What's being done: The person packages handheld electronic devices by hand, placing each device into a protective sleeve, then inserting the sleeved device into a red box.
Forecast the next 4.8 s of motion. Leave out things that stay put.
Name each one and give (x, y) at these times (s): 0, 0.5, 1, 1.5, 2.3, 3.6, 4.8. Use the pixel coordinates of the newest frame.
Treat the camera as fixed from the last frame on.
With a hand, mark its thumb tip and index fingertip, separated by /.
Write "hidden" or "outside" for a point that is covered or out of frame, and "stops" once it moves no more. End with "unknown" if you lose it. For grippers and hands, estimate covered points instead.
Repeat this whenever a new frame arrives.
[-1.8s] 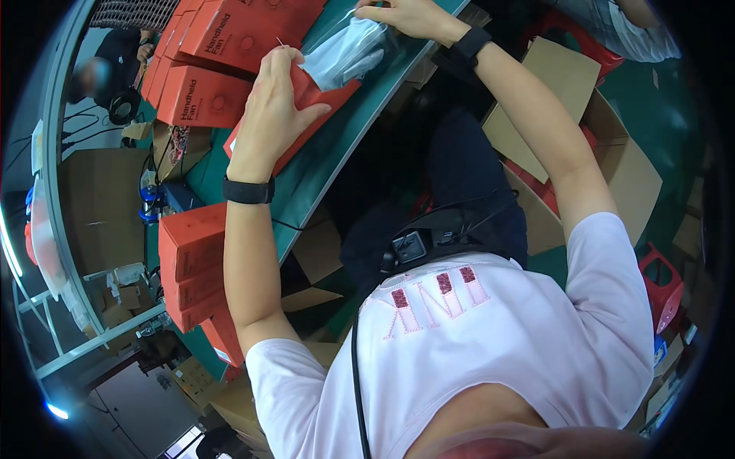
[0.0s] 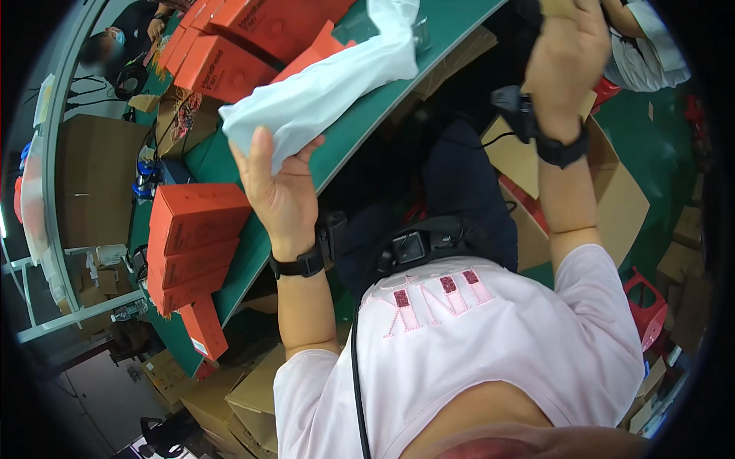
grey fan in white sleeve: (322, 92) (283, 122) (314, 157) (318, 161) (308, 157) (296, 132) (292, 131)
left hand: (257, 129)/(252, 99) (241, 178)/(268, 153) (232, 193)/(258, 161) (228, 165)/(261, 131) (251, 131)/(278, 112) (268, 131)/(284, 101) (363, 174)/(386, 142)
right hand: outside (433, 165)/(428, 146) (398, 161)/(355, 151) (374, 181)/(356, 151) (358, 176)/(344, 158) (382, 136)/(385, 87) (414, 137)/(409, 164)

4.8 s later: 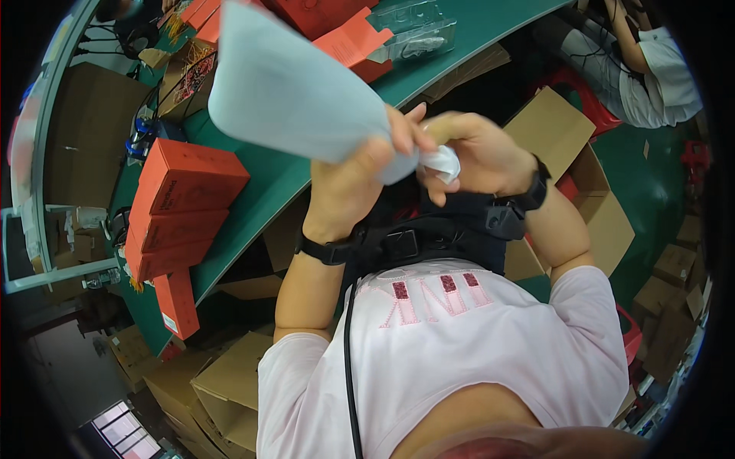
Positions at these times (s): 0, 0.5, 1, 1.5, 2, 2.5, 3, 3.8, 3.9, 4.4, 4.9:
red handheld fan box: (350, 48) (350, 48) (259, 79) (283, 73) (309, 60) (310, 62) (313, 84) (291, 95) (294, 95) (307, 94) (285, 95)
grey fan in white sleeve: (310, 101) (386, 74) (386, 9) (370, 26) (384, 26) (363, 26) (251, 18) (272, 77) (279, 73) hidden hidden
clear plastic tray: (416, 32) (416, 32) (416, 32) (416, 32) (416, 32) (374, 24) outside (256, 79) (264, 75) hidden hidden
left hand: (380, 154)/(405, 127) (439, 119)/(440, 99) (316, 40)/(303, 16) (332, 42)/(321, 18) (367, 58)/(304, 9) (348, 75)/(307, 18) (295, 104)/(264, 57) (289, 127)/(250, 34) (272, 127)/(260, 31) (294, 61)/(279, 42) (335, 98)/(259, 56)
right hand: (428, 131)/(420, 157) (418, 145)/(428, 87) outside (400, 17)/(385, 10) outside (363, 9)/(361, 31) (311, 11)/outside (339, 79)/(326, 63) (353, 76)/(337, 66) (295, 12)/outside (287, 76)/(276, 42)

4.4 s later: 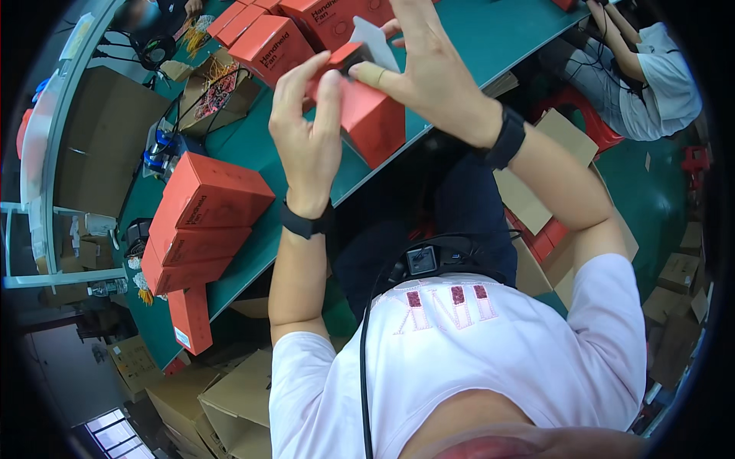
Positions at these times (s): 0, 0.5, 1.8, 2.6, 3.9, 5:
red handheld fan box: (367, 112) (337, 113) (412, 125) outside (316, 87) hidden
red handheld fan box: (216, 193) (216, 193) (216, 193) (216, 193) (244, 186) (302, 120)
left hand: (341, 78)/(323, 58) (374, 117)/(306, 70) (339, 65)/(386, 70) (340, 65)/(280, 62) (243, 255)/(311, 206) (383, 150)/(270, 134)
right hand: (358, 34)/outside (335, 92)/(323, 58) (473, 196)/(424, 190) outside (270, 220)/(205, 168) (285, 118)/(286, 74)

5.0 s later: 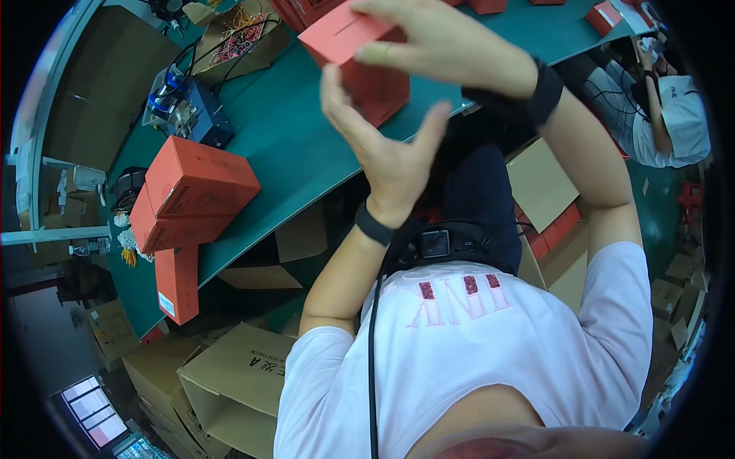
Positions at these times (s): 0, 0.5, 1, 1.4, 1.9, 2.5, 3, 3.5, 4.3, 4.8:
red handheld fan box: (362, 63) (377, 62) (406, 62) (436, 59) (484, 68) (507, 81) (505, 89) (500, 90) (488, 85) (449, 123)
left hand: (444, 109)/(330, 68) (374, 56)/(351, 11) (435, 91)/(388, 12) (452, 96)/(411, 12) (482, 117)/(465, 24) (494, 124)/(500, 43) (488, 130)/(504, 51) (487, 133)/(494, 51) (500, 128)/(473, 33) (468, 136)/(458, 67)
right hand: (359, 50)/(357, 13) (387, 32)/(403, 13) (423, 57)/(418, 13) (463, 59)/(468, 31) (514, 84)/(512, 55) (531, 97)/(525, 76) (529, 84)/(524, 83) (524, 92)/(529, 87) (553, 78)/(541, 75) (539, 78)/(513, 71)

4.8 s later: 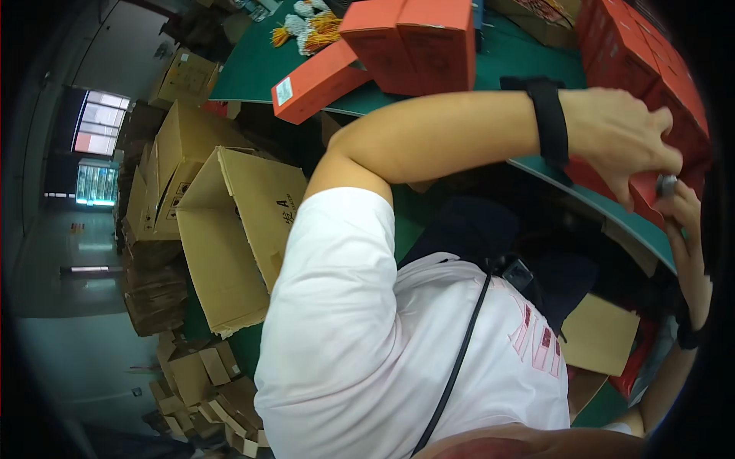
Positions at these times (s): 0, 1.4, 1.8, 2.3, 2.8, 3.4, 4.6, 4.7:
red handheld fan box: (626, 184) (589, 131) (582, 125) (581, 125) (548, 93) stops
grey fan in white sleeve: hidden (627, 162) (644, 152) (648, 151) (700, 174) (653, 215) (626, 177) (622, 174)
clear plastic tray: hidden (626, 174) (643, 161) stops
left hand: (629, 201)/(655, 164) (614, 162)/(634, 126) (609, 160)/(623, 116) (611, 158)/(624, 112) (656, 152)/(642, 67) (627, 168)/(626, 160) (618, 84)/(605, 100) (596, 47)/(589, 69)
right hand: (674, 225)/(669, 202) (646, 171)/(645, 178) (666, 125)/(665, 123) (693, 135)/(688, 131) unknown

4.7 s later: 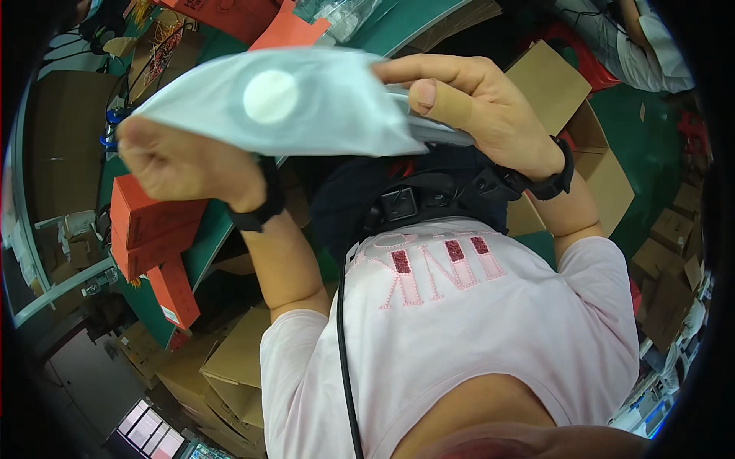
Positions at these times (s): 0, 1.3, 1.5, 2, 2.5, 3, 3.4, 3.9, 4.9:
red handheld fan box: (287, 32) (287, 32) (287, 32) (287, 32) (287, 32) (287, 32) (246, 69) (241, 70) (274, 58)
grey fan in white sleeve: (304, 103) (303, 92) (275, 78) (321, 33) (323, 50) (430, 91) outside outside (326, 11)
clear plastic tray: (342, 16) (342, 16) (342, 16) (342, 16) (342, 16) (342, 16) (342, 16) (342, 16) (370, 0)
left hand: (117, 134)/(166, 108) (202, 79)/(247, 42) (172, 86)/(222, 36) (337, 18)/(356, 2) (290, 34)/(316, 17) (439, 125)/(434, 81) (334, 16)/outside (276, 44)/(245, 13) (333, 64)/(264, 6)
right hand: (402, 95)/(360, 80) (377, 123)/(346, 81) (382, 147)/(362, 80) (414, 24)/(364, 18) (430, 71)/(404, 42) (460, 120)/(429, 82) outside outside outside

